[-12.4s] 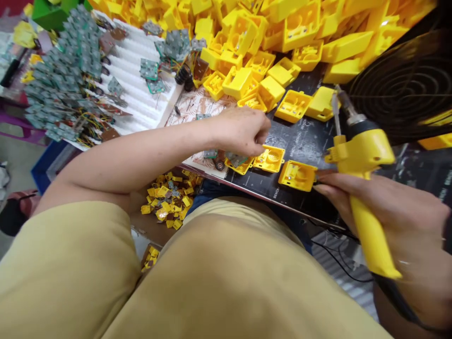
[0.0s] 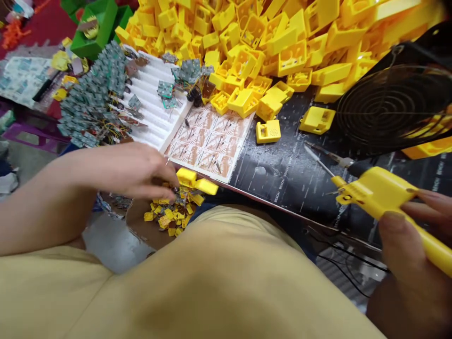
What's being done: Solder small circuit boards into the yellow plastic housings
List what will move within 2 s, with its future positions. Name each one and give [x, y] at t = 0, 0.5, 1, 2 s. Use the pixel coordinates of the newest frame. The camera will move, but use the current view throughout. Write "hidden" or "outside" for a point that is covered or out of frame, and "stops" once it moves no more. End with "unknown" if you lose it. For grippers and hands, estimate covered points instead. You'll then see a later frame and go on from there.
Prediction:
yellow soldering gun: hidden hidden [300, 94] [320, 147]
yellow plastic housing: [268, 131] [261, 152] [238, 161] [213, 154]
yellow plastic housing: [317, 120] [317, 120] [308, 140] [292, 176]

